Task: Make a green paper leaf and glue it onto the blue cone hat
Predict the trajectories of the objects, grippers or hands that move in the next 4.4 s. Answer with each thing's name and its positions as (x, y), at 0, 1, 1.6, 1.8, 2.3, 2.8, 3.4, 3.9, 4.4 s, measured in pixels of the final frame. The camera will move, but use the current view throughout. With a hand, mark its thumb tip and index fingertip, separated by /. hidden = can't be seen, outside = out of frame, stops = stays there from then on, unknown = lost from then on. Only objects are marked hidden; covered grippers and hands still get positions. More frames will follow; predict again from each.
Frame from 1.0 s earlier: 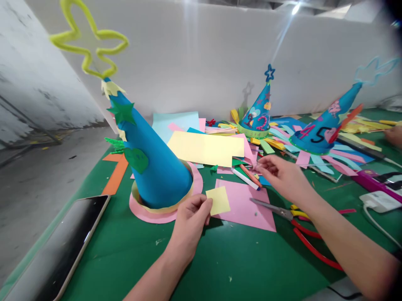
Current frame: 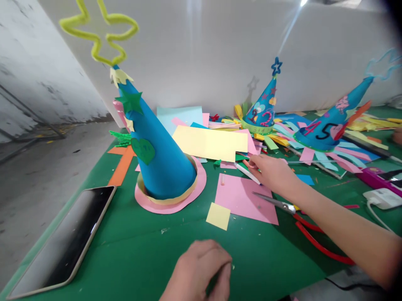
small yellow paper square: (219, 216) (221, 229) stops
white marker with blue end: (247, 173) (257, 193) (230, 198) (231, 198) (237, 195) (241, 196) (241, 202) (224, 194) (233, 205)
clear marker cap: (237, 166) (235, 176) (251, 183) (250, 183) (256, 179) (261, 179) (264, 182) (242, 174) (218, 208)
left hand: (226, 260)/(235, 262) (250, 293)/(236, 239) (218, 210)/(219, 224) (218, 214)/(209, 230) (223, 213)/(215, 225) (225, 213)/(215, 226) (221, 224)/(214, 237) (212, 213)/(212, 223) (209, 213)/(216, 201)
right hand: (250, 166)/(253, 169) (253, 190)/(246, 190) (222, 199)/(221, 202) (226, 198)/(224, 207) (237, 191)/(229, 198) (243, 187)/(233, 196) (244, 192)/(234, 200) (226, 188)/(218, 193) (230, 210)/(225, 206)

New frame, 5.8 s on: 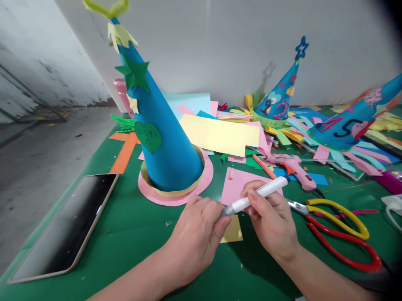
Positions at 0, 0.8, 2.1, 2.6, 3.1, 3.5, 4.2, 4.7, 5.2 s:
white marker with blue end: (257, 195) (293, 165) (268, 178) (270, 217) (264, 220) (267, 218) (264, 221) stops
clear marker cap: (225, 212) (204, 199) (243, 262) (243, 272) (241, 270) (240, 266) (240, 266) (240, 270) (229, 250)
left hand: (223, 217)/(222, 228) (205, 207)/(210, 202) (241, 260)/(239, 262) (235, 266)/(238, 260) (234, 264)/(234, 261) (234, 259)/(234, 256) (234, 262)/(233, 261) (235, 268)/(233, 265) (225, 250)/(225, 246)
right hand: (251, 187)/(247, 197) (291, 159)/(281, 160) (264, 173)/(254, 173) (257, 221)/(251, 214) (250, 222)/(247, 218) (254, 219)/(249, 213) (249, 224)/(244, 216) stops

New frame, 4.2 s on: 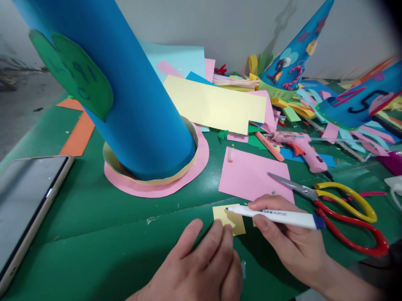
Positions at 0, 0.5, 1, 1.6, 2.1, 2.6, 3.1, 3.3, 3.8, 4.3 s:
white marker with blue end: (276, 217) (273, 217) (274, 216) (273, 217) (272, 217) (272, 219) (271, 224) (270, 226) (274, 221) (271, 212)
clear marker cap: (243, 269) (244, 274) (230, 252) (225, 245) stops
left hand: (237, 266)/(233, 261) (237, 273)/(233, 265) (225, 255)/(224, 246) (221, 253)/(219, 240) (220, 253)/(221, 237) (220, 250)/(222, 235) (219, 251)/(223, 235) (218, 251)/(222, 234) (218, 251)/(221, 235) (221, 249)/(218, 237)
right hand: (256, 218)/(250, 211) (253, 219)/(247, 211) (253, 219)/(248, 212) (252, 219)/(247, 210) (251, 218)/(245, 210) (251, 222)/(245, 214) (250, 228)/(244, 217) (250, 231)/(245, 221) (253, 224)/(249, 215) (254, 215)/(250, 209)

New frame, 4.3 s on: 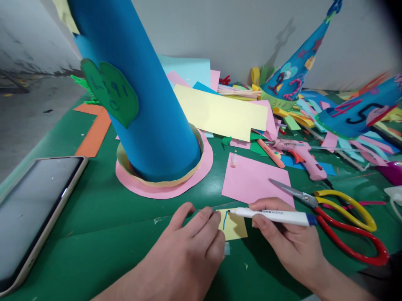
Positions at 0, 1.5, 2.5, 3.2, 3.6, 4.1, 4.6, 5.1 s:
right hand: (256, 218)/(252, 212) (252, 223)/(249, 218) (251, 226)/(247, 221) (251, 227)/(248, 223) (251, 226)/(248, 221) (253, 224)/(250, 220) (256, 219)/(253, 215) (254, 218)/(250, 212)

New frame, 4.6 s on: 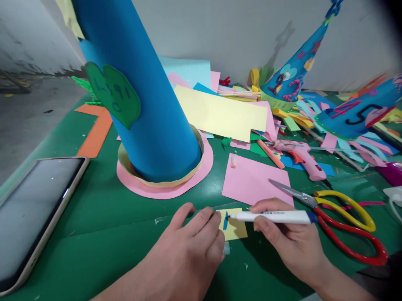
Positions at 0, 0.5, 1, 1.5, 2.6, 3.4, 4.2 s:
white marker with blue end: (273, 217) (270, 216) (270, 215) (281, 215) (272, 217) (280, 220) (280, 220)
right hand: (256, 219)/(252, 215) (254, 218)/(250, 212) (254, 216)/(250, 211) (262, 212)/(255, 212) (252, 216)/(250, 215) (257, 214)/(262, 225) (258, 216)/(262, 226)

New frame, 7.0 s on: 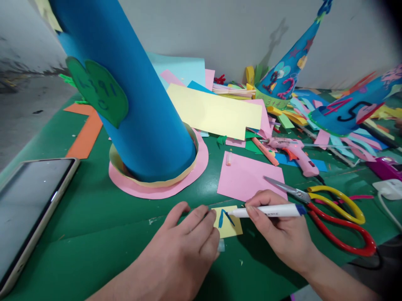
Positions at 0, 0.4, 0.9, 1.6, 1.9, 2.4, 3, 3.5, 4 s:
white marker with blue end: (268, 212) (273, 215) (272, 215) (272, 214) (269, 212) (266, 219) (262, 221) (265, 215) (263, 216)
right hand: (248, 210)/(247, 214) (252, 211)/(257, 223) (251, 212)/(253, 221) (252, 211)/(254, 222) (250, 211)/(248, 216) (246, 220)/(244, 221) (242, 222)/(239, 224) (245, 218)/(243, 217) (243, 219)/(241, 219)

